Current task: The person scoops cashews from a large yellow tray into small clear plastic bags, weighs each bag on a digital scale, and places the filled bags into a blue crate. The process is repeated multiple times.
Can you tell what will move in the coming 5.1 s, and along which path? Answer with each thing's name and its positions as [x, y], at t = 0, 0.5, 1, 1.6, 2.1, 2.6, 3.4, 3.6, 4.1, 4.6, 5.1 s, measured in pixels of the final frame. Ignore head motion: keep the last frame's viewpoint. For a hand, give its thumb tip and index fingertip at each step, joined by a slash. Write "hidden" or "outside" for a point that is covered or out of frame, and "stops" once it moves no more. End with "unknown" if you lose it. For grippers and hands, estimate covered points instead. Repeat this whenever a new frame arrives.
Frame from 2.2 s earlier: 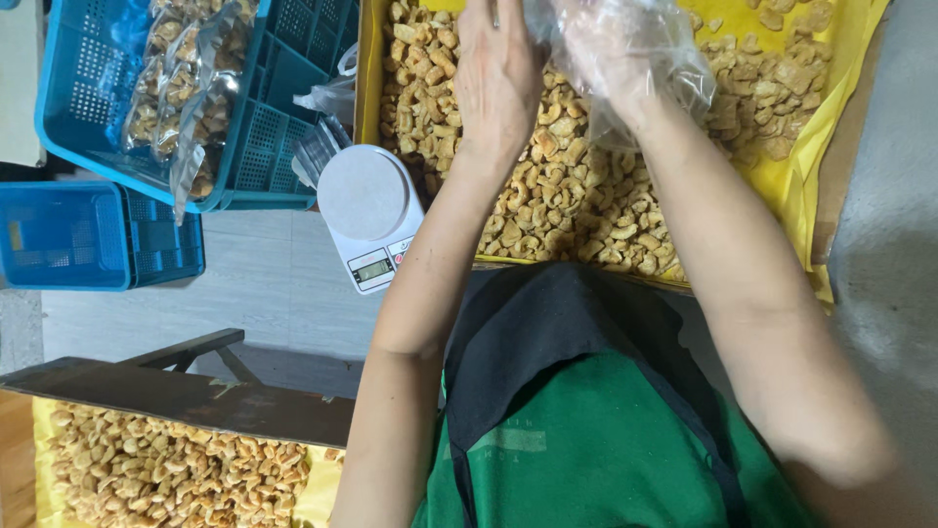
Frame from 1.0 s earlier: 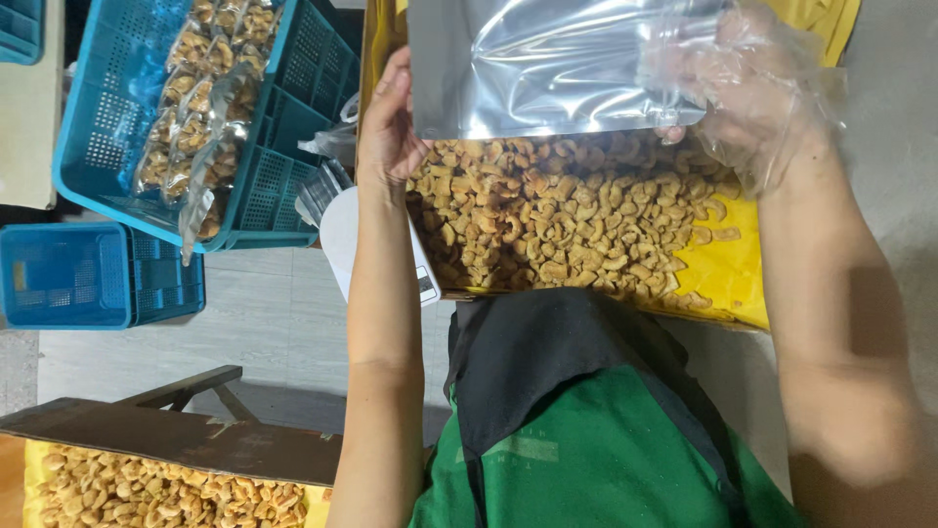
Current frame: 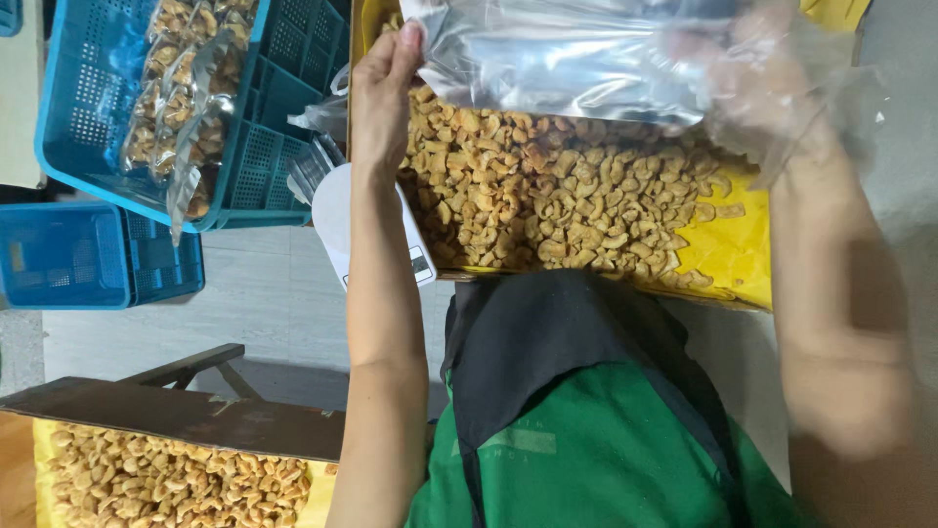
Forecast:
clear plastic bag: [564, 59] [568, 59] [264, 108] [279, 142] [333, 144] [483, 115] [435, 170] [431, 179] [430, 162] [482, 111] [503, 121]
handful of cashews: hidden hidden hidden hidden hidden [525, 54] [437, 173] [430, 184] [430, 165] hidden hidden
left hand: [416, 41]/[437, 58] [528, 56]/[556, 38] [236, 146]/[197, 69] [254, 187]/[232, 115] [318, 186]/[305, 114] [486, 149]/[451, 94] [421, 195]/[412, 140] [418, 204]/[408, 153] [422, 191]/[413, 140] [491, 146]/[465, 82] [495, 139]/[480, 79]
right hand: [693, 62]/[685, 27] [586, 61]/[589, 51] [534, 144]/[541, 147] [477, 194]/[469, 140] [473, 168]/[463, 145] [536, 39]/[523, 13] [499, 20]/outside [458, 66]/[478, 37] [455, 90]/[468, 72] outside/[482, 11] outside

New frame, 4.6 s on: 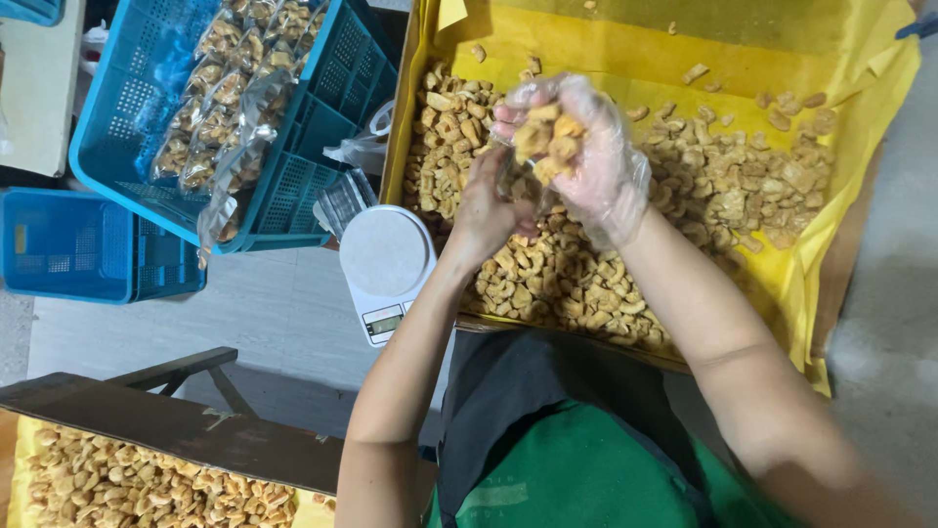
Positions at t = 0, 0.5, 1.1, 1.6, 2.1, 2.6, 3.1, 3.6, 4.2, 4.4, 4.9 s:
clear plastic bag: [520, 179] [542, 195] [470, 229] [481, 218] [470, 238] [471, 234] [536, 185] [548, 203] [499, 243] [491, 244] [461, 233]
handful of cashews: hidden hidden hidden hidden hidden [558, 121] [560, 142] [549, 197] hidden hidden hidden
left hand: [526, 214]/[507, 149] [533, 212]/[524, 153] [448, 257]/[455, 201] [458, 247]/[467, 191] [447, 270]/[454, 214] [460, 269]/[454, 204] [542, 208]/[516, 145] [523, 221]/[528, 170] [490, 262]/[490, 209] [479, 275]/[481, 215] [442, 267]/[441, 208]
right hand: [580, 87]/[538, 100] [613, 79]/[602, 66] [505, 76]/[512, 46] [512, 160]/[530, 109] [514, 161]/[531, 115] [523, 112]/[528, 90] [598, 69]/[560, 83] [578, 120]/[581, 95] [579, 72]/[595, 51] [530, 147]/[531, 112] [532, 144]/[498, 125]

